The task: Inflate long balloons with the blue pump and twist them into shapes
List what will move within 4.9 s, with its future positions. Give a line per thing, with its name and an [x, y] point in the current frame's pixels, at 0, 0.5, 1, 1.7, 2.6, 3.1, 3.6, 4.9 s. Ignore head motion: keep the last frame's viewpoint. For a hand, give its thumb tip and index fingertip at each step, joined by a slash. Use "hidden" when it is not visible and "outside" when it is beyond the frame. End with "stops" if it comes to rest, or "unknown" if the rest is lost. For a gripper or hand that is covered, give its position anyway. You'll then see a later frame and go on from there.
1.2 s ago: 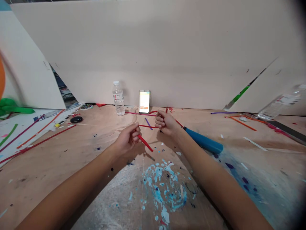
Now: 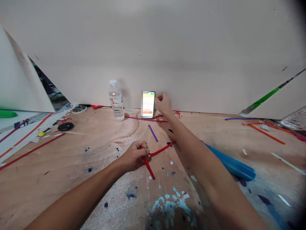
right hand: [156, 99]/[156, 98] [152, 91]/[153, 96] [149, 106]/[150, 104] [152, 99]/[152, 104] [147, 114]/[150, 107] unknown

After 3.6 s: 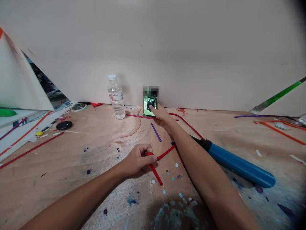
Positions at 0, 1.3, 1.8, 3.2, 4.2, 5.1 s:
long red balloon: [158, 158] [159, 157] [149, 161] outside [167, 199] [155, 187]
left hand: [159, 158]/[148, 158] [160, 158]/[148, 159] [159, 147]/[160, 149] outside [177, 190]/[174, 187] [162, 169]/[154, 174]
right hand: [150, 106]/[152, 106] [149, 117]/[150, 107] [149, 154]/[148, 149] outside/[166, 217] [181, 183]/[174, 166] [191, 206]/[178, 195]

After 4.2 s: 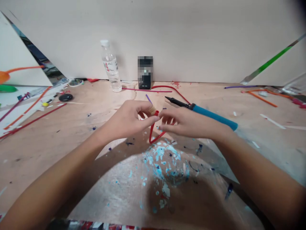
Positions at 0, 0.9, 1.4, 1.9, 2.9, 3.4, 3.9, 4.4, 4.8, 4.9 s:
long red balloon: [153, 131] [145, 125] [150, 126] [150, 124] [141, 120] [144, 122] [142, 122] [143, 124] [145, 127] [146, 127]
blue hand pump with black nozzle: [203, 112] [203, 112] [203, 112] [208, 162] [200, 149] [200, 149] [199, 150] [201, 150] [211, 142] [213, 139]
left hand: [158, 119]/[156, 120] [149, 112]/[144, 119] [149, 113]/[146, 118] [148, 117]/[146, 122] [151, 123]/[152, 125] [150, 125]/[151, 125] [149, 125]/[150, 125] [149, 128]/[150, 129] [148, 130]/[149, 132] [148, 131]/[148, 132]
right hand: [163, 122]/[160, 116] [165, 123]/[160, 126] unknown

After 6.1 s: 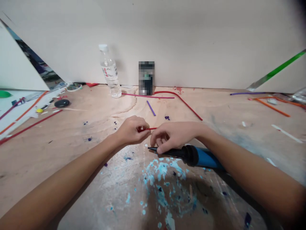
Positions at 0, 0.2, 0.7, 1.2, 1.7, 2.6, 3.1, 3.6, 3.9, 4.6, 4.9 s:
long red balloon: [149, 129] [154, 128] [147, 128] [147, 130] [157, 125] stops
blue hand pump with black nozzle: [202, 158] [202, 159] [204, 151] [198, 145] [197, 142] [196, 140] stops
right hand: [159, 153]/[154, 149] [158, 150]/[162, 151] [156, 137]/[164, 140] [153, 137]/[160, 139] [148, 102]/[148, 95] [147, 99]/[149, 90] [148, 97]/[149, 87] [148, 99]/[148, 92] [148, 99]/[147, 94] [148, 99]/[149, 88] [148, 99]/[148, 86]

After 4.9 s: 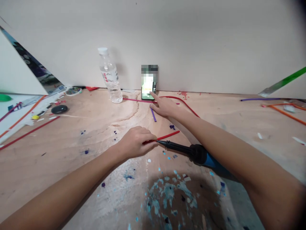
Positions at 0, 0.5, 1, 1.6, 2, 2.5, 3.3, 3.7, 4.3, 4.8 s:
long red balloon: [161, 138] [162, 138] [163, 139] [152, 144] [151, 148] [141, 147] hidden hidden hidden hidden
blue hand pump with black nozzle: [209, 159] [210, 162] [212, 170] [210, 182] [210, 184] [220, 196] hidden hidden hidden hidden
left hand: [158, 144]/[157, 142] [158, 146]/[156, 143] [156, 152]/[152, 150] [148, 162]/[143, 158] [152, 156]/[150, 153] [150, 148]/[137, 149] unknown
right hand: [151, 105]/[151, 92] [151, 105]/[151, 92] [147, 109]/[146, 107] [161, 169]/[161, 163] [152, 157]/[151, 159] [149, 152]/[158, 158] unknown

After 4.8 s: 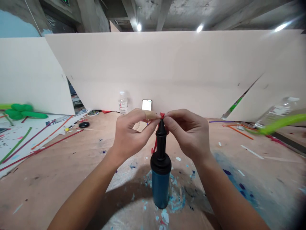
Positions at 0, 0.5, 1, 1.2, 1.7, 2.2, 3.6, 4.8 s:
long red balloon: [158, 130] [165, 122] [168, 125] [170, 126] [169, 128] [167, 129] [167, 132] [169, 134]
blue hand pump with black nozzle: [161, 169] [158, 175] [157, 176] [157, 176] [157, 177] [157, 177] [159, 179] [159, 180]
left hand: [158, 120]/[162, 118] [162, 127]/[168, 126] [165, 127]/[172, 132] [165, 129]/[172, 133] [162, 129]/[170, 135] [160, 129]/[168, 136] [157, 132]/[161, 137] [159, 133]/[161, 138]
right hand: [165, 119]/[164, 119] [171, 128]/[166, 125] [174, 132]/[182, 142] [176, 133]/[187, 148] [174, 135]/[194, 159] [174, 136]/[182, 154] [166, 137]/[156, 136] [177, 137]/[172, 146]

